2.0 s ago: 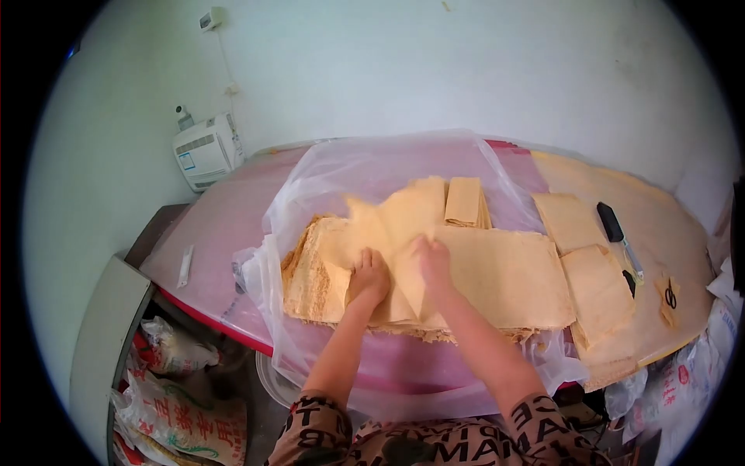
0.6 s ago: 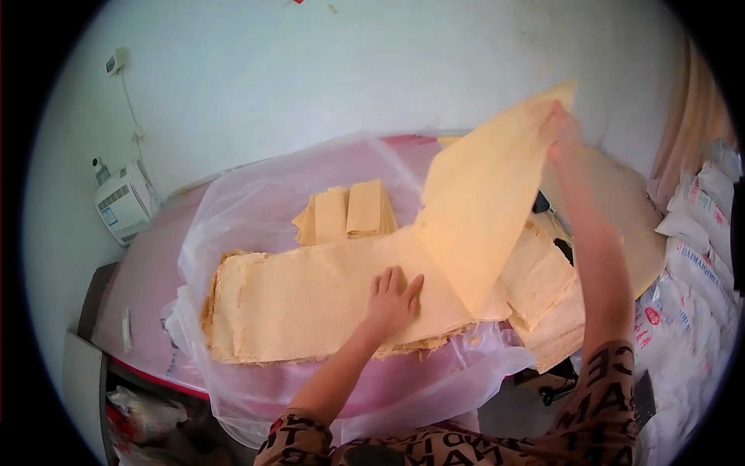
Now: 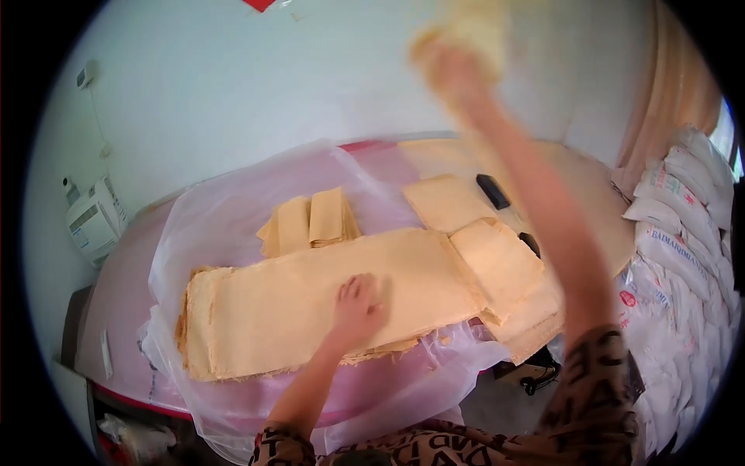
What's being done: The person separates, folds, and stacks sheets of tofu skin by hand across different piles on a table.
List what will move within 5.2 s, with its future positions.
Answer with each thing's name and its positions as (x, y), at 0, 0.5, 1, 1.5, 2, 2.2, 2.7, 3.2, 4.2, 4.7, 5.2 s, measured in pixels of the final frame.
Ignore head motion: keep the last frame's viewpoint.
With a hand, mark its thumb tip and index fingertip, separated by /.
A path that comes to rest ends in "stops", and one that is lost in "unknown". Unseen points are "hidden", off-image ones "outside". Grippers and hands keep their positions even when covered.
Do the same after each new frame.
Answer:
long tofu skin sheet: (475, 33) (369, 296) (356, 299) (357, 300) (358, 301) (359, 299) (375, 297) (375, 297) (285, 317) (266, 323) (280, 318)
small tofu skin piece: (498, 263) (498, 263) (498, 258) (505, 267) (504, 268) (508, 268) (504, 232) (479, 246) (345, 298) stops
thin bunch of square tofu skin pieces: hidden hidden hidden hidden hidden (513, 308) (513, 308) (520, 282) (501, 272) stops
left hand: (377, 306)/(377, 282) (265, 315)/(279, 301) (222, 334)/(230, 322) (221, 336)/(230, 324) (224, 333)/(230, 324) (227, 336)/(231, 326) (288, 360)/(286, 351) (490, 280)/(488, 257) (349, 354)/(340, 331) (265, 376)/(260, 370) (247, 369)/(238, 362)
right hand: (427, 69)/(424, 60) (390, 266)/(394, 241) (485, 316)/(493, 292) (521, 317)/(519, 304) (531, 291)/(528, 287) (547, 257)/(545, 257) (535, 225)/(533, 224) (520, 249)/(519, 238) (380, 348)/(372, 314) (375, 362)/(355, 338) (376, 348)/(369, 338)

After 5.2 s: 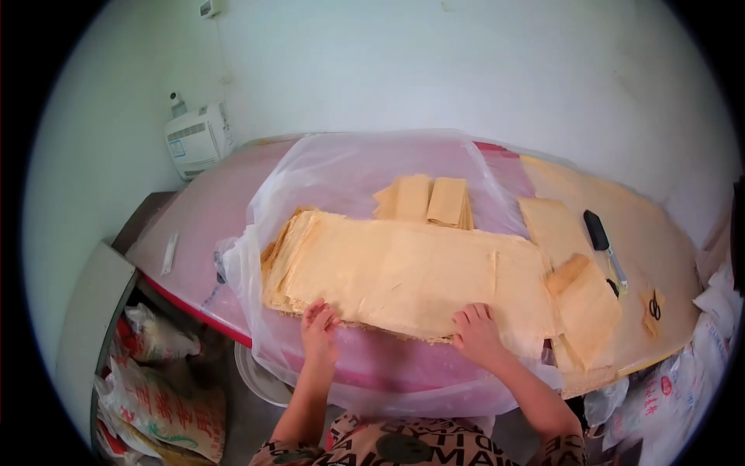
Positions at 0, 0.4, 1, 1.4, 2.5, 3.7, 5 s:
long tofu skin sheet: (384, 275) (415, 276) (413, 276) (408, 269) (403, 277) (432, 284) (413, 278)
left hand: (327, 311)/(320, 302) (393, 330)/(393, 305) (414, 329)/(419, 320) (408, 342)/(411, 326) (381, 334)/(387, 325) (424, 341)/(441, 305) (391, 309)/(394, 282)
right hand: (460, 334)/(458, 322) (447, 361)/(450, 351) (523, 313)/(523, 307) (402, 306)/(398, 282) (450, 285)/(449, 266) (470, 294)/(465, 282) (419, 275)/(422, 253)

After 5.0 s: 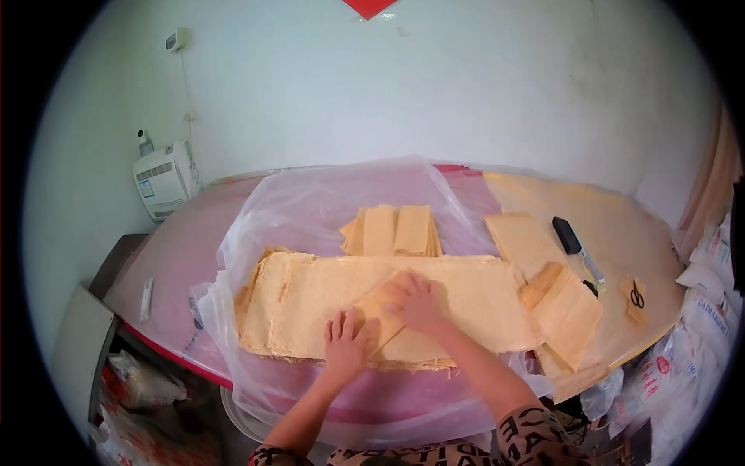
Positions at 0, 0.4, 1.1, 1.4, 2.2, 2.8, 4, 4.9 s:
long tofu skin sheet: (387, 310) (383, 311) (386, 226) stops
long tofu skin sheet with torn edge: (378, 274) (378, 274) (378, 274) (359, 311) (344, 313) (376, 278) (460, 291) (481, 283)
left hand: (367, 343)/(367, 317) (360, 317)/(353, 307) (310, 302)/(306, 289) (270, 340)/(269, 330) (290, 342)/(288, 329) (330, 324)/(328, 301) (417, 321)/(413, 291) unknown
right hand: (391, 307)/(392, 284) (429, 283)/(441, 263) (414, 300)/(420, 283) (341, 346)/(348, 313) (316, 319)/(321, 315) (405, 259)/(400, 257) (501, 263)/(496, 260) (538, 248)/(531, 243)

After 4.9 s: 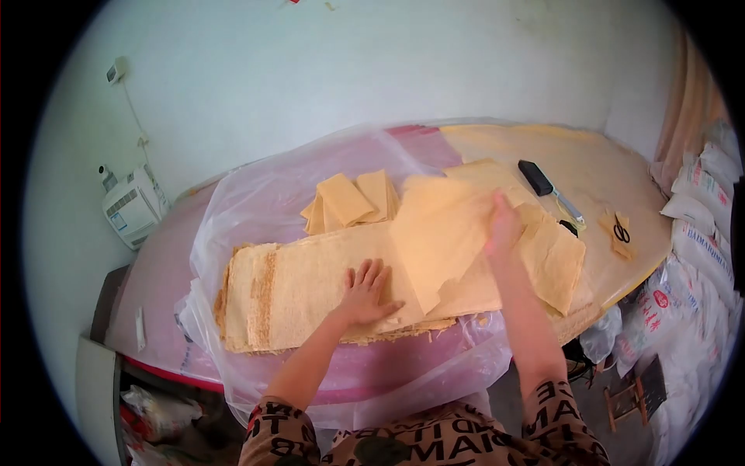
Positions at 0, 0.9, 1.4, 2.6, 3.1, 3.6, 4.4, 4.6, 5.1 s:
long tofu skin sheet with torn edge: (442, 239) (564, 187) (433, 203) (376, 269) (397, 272) (408, 264) stops
thin bunch of square tofu skin pieces: (551, 256) (551, 256) (551, 256) (546, 249) (546, 253) (553, 274) stops
right hand: (496, 193)/(489, 189) (647, 106)/(639, 103) (354, 178)/(351, 157) (511, 268)/(517, 248) (549, 300)/(551, 288) (564, 318)/(566, 314) (588, 299)/(588, 295) (593, 291)/(591, 290) (574, 306)/(585, 294)

